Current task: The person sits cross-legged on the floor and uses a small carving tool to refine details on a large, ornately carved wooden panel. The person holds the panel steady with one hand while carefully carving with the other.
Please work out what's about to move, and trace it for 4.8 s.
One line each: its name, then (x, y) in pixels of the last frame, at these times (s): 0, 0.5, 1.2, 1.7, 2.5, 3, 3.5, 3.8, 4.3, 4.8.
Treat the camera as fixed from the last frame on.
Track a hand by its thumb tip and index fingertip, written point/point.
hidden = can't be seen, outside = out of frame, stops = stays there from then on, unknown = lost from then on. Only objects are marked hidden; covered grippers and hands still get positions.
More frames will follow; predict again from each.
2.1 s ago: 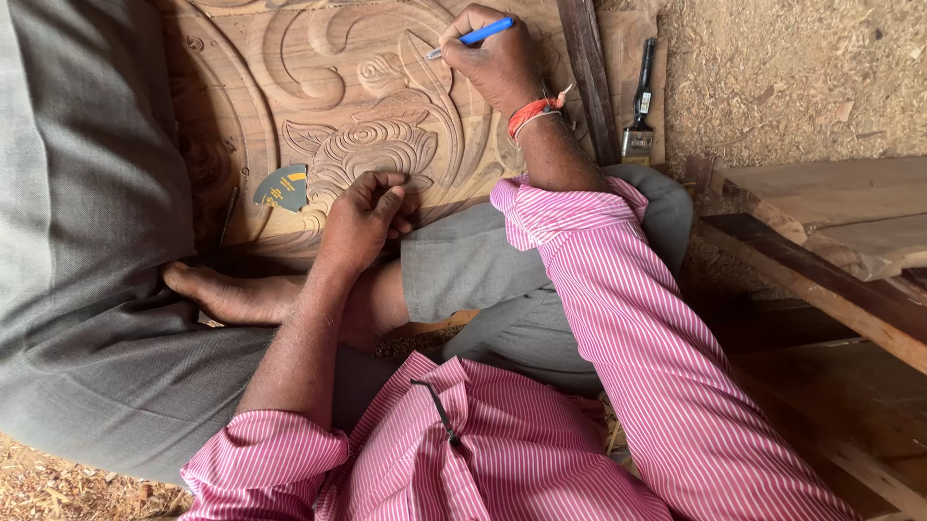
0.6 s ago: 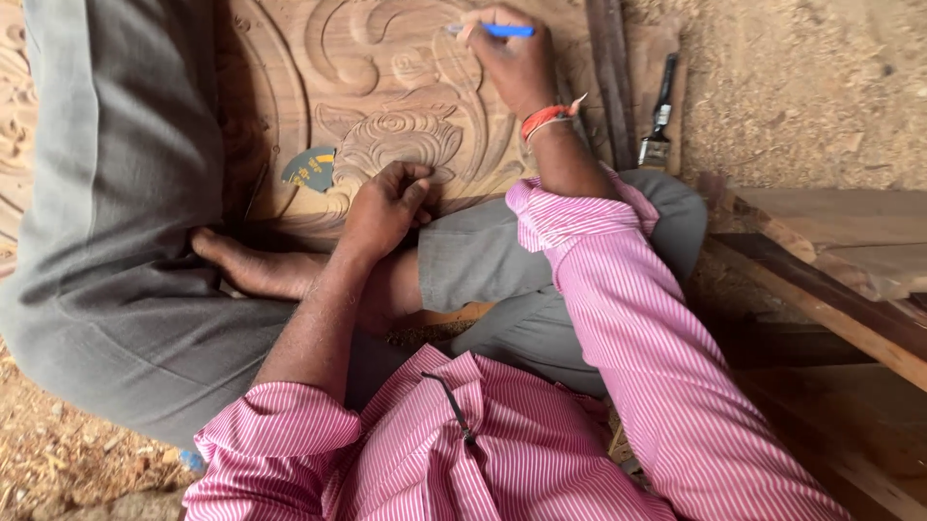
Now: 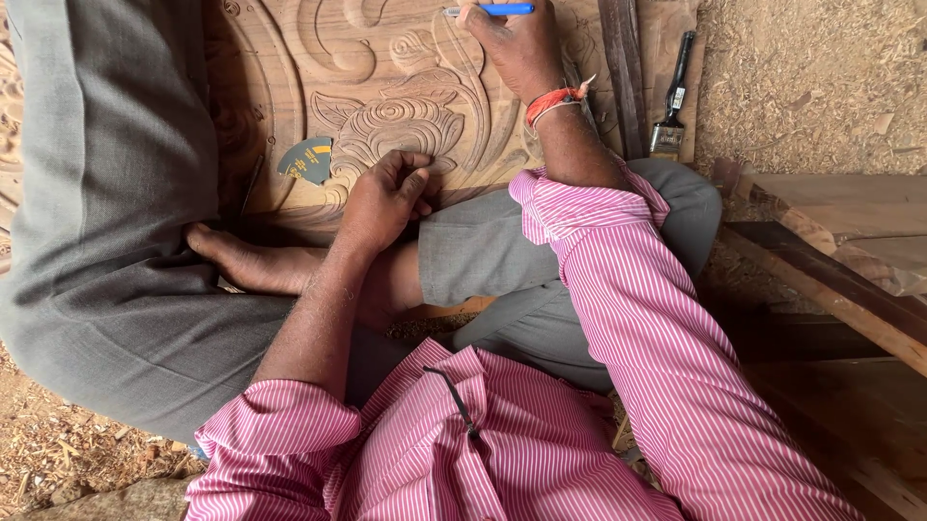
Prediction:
blue-handled carving tool: (491, 10) (493, 15) (495, 17) (494, 22) (504, 41) (508, 51) (564, 23) (566, 104) (595, 170) (529, 149)
left hand: (426, 172)/(425, 164) (427, 173)/(426, 164) (426, 173)/(427, 165) (425, 172)/(426, 164) (424, 176)/(425, 167) (425, 177)/(426, 168) (424, 179)/(424, 169) (426, 194)/(425, 184) (445, 240)/(434, 222) (411, 201)/(362, 160)
right hand: (464, 12)/(475, 10) (471, 19)/(480, 19) (467, 21)/(476, 25) (469, 29)/(470, 30) (475, 49)/(474, 54) (478, 60)/(481, 62) (533, 9)/(519, 24) (551, 79)/(531, 77) (563, 158)/(557, 147) (502, 138)/(494, 133)

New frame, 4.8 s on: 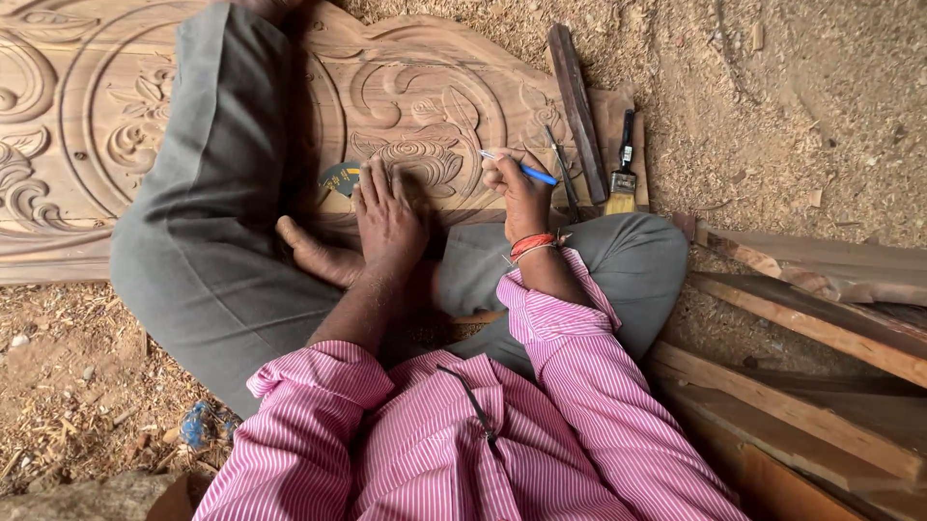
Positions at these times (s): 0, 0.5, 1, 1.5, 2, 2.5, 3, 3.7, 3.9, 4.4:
blue-handled carving tool: (521, 168) (508, 152) (535, 150) (460, 121) (443, 117) (452, 118) (459, 116) (469, 119) (482, 102) (468, 68)
left hand: (424, 199)/(392, 160) (432, 203)/(398, 152) (466, 248)/(468, 239) (424, 180)/(374, 133) stops
right hand: (502, 156)/(496, 153) (490, 139)/(490, 136) (521, 132)/(518, 131) (440, 117)/(446, 111) (427, 112)/(433, 105) (437, 111)/(443, 106) (441, 109)/(447, 104) (453, 110)/(458, 109) (466, 91)/(468, 84) (449, 69)/(449, 66)

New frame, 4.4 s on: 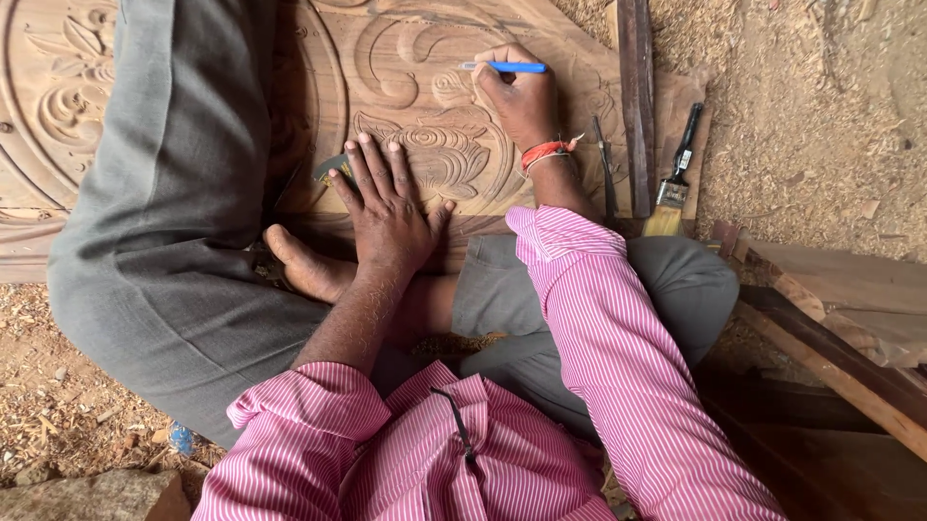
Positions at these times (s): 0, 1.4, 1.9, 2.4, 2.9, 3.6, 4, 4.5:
blue-handled carving tool: (504, 67) (510, 84) (517, 85) (505, 90) (480, 97) (488, 95) (502, 92) (509, 92)
right hand: (481, 67)/(480, 63) (485, 84)/(485, 82) (493, 86)/(492, 84) (478, 92)/(478, 91) (456, 97)/(458, 92) (467, 95)/(468, 93) (481, 90)/(481, 89) (486, 89)/(486, 88)

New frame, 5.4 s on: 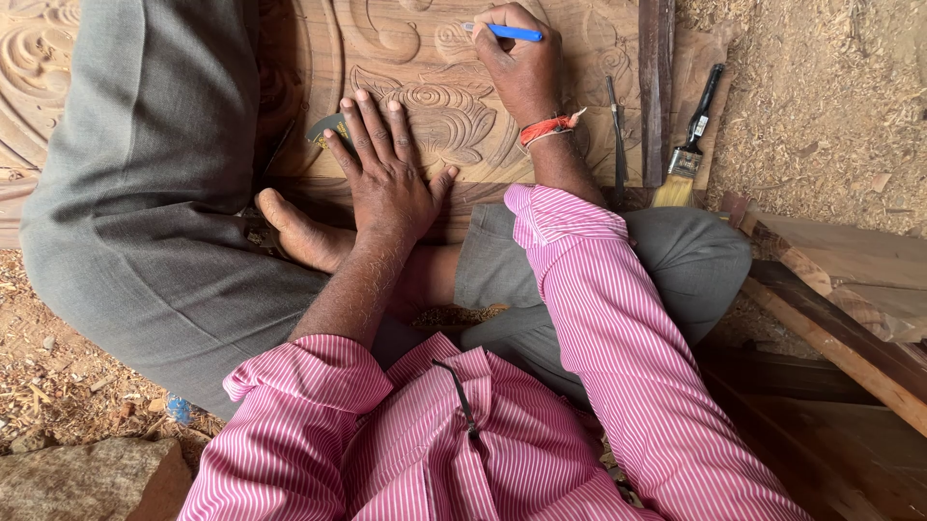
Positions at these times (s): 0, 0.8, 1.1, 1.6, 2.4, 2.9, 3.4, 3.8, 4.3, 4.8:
blue-handled carving tool: (503, 32) (511, 39) (514, 41) (498, 29) (503, 35) (505, 39) (481, 44) (496, 40) (508, 37) (486, 28)
right hand: (478, 25)/(480, 26) (486, 37)/(486, 37) (489, 39)/(489, 39) (468, 23)/(471, 19) (478, 32)/(479, 33) (475, 34)/(473, 36) (458, 42)/(460, 39) (472, 37)/(477, 42) (484, 32)/(482, 39) (459, 23)/(466, 31)

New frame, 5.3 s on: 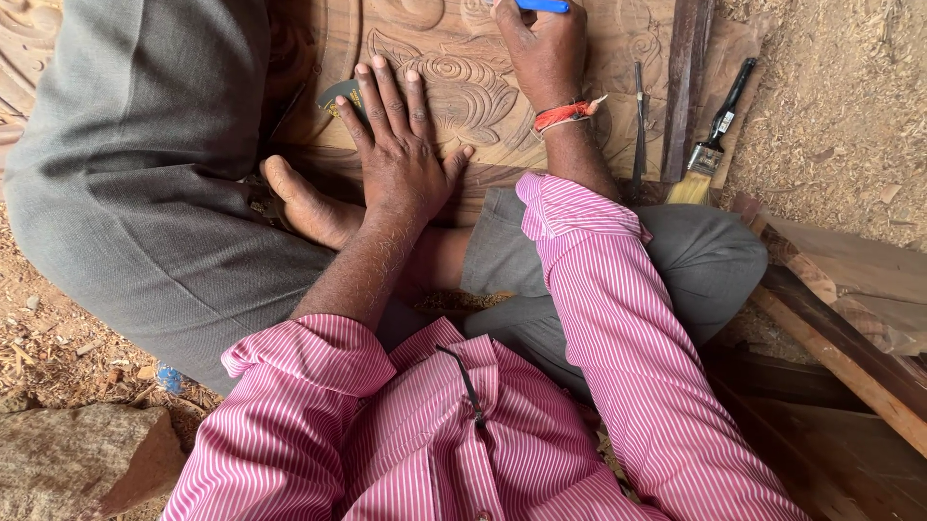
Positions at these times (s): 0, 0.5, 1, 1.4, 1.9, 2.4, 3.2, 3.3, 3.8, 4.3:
blue-handled carving tool: (527, 3) (529, 2) hidden hidden hidden hidden hidden hidden hidden (565, 21)
right hand: outside/(514, 20) outside/(504, 7) outside/(517, 14) (489, 4)/(516, 16) (487, 4)/(512, 18) (499, 4)/(523, 13) (489, 7)/(512, 27) (490, 6)/(511, 24) (503, 4)/(526, 4) (517, 6)/(527, 36)

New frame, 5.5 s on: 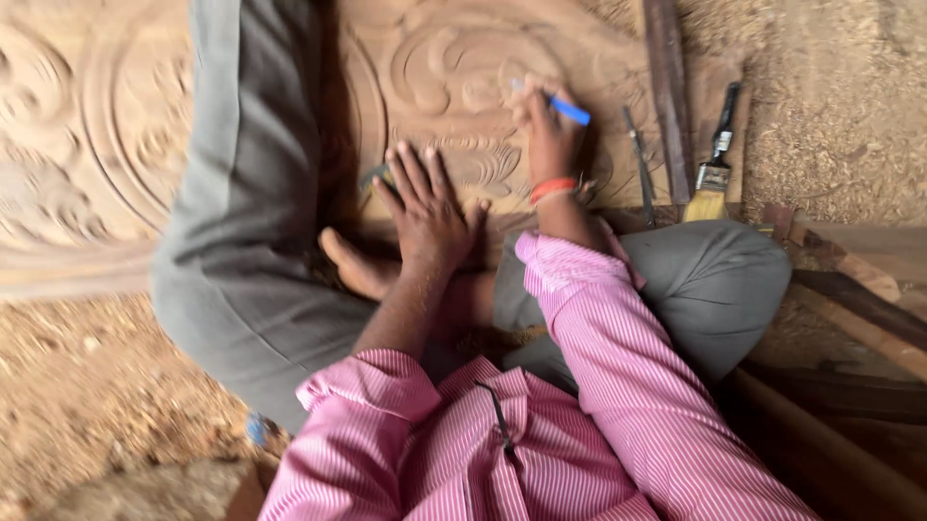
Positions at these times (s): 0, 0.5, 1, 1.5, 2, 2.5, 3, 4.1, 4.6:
blue-handled carving tool: (553, 103) (533, 126) (532, 129) (527, 123) (524, 121) (525, 122) (527, 121) (527, 119) (509, 121)
left hand: (485, 199)/(424, 146) (473, 162)/(425, 135) (465, 145)/(420, 118) (467, 142)/(419, 116) (465, 142)/(417, 116) (463, 143)/(416, 117) (463, 142)/(416, 117) (456, 143)/(409, 116) (444, 151)/(394, 126)
right hand: (530, 90)/(528, 84) (519, 117)/(523, 109) (513, 114)/(520, 105) (506, 109)/(511, 101) (503, 109)/(510, 102) (505, 108)/(510, 101) (505, 108)/(510, 101) (506, 103)/(505, 101) (484, 111)/(485, 99)

